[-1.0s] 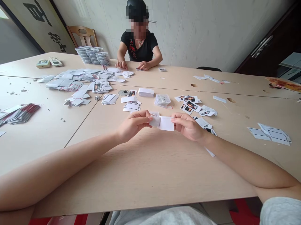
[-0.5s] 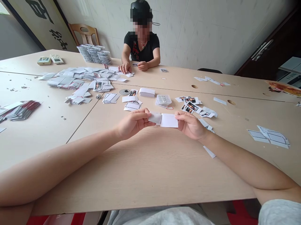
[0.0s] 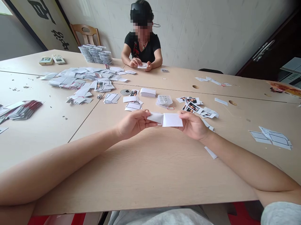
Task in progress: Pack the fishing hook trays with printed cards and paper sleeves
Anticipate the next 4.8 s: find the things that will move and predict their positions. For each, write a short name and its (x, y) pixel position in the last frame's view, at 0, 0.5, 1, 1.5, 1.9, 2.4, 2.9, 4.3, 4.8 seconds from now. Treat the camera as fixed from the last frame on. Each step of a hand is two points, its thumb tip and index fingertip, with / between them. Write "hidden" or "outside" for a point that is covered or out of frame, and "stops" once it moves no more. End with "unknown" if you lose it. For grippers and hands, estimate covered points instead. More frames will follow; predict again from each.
white paper sleeve: (173, 120) (174, 118) (171, 117) (168, 115) (167, 114) (167, 113) (165, 112) (197, 112) (223, 120)
small grey-white card: (155, 117) (156, 115) (153, 112) (150, 109) (150, 107) (149, 105) (148, 104) (142, 104) (163, 143)
left hand: (151, 114)/(150, 116) (150, 112)/(150, 115) (147, 108)/(146, 110) (145, 106)/(145, 107) (144, 104)/(145, 104) (143, 103)/(144, 104) (142, 102)/(146, 102) (139, 102)/(141, 102) (163, 140)/(155, 143)
right hand: (179, 117)/(185, 121) (181, 116)/(187, 120) (180, 116)/(185, 121) (178, 115)/(180, 120) (177, 116)/(177, 120) (175, 117)/(175, 121) (174, 118)/(172, 122) (198, 105)/(203, 106) (219, 114)/(218, 114)

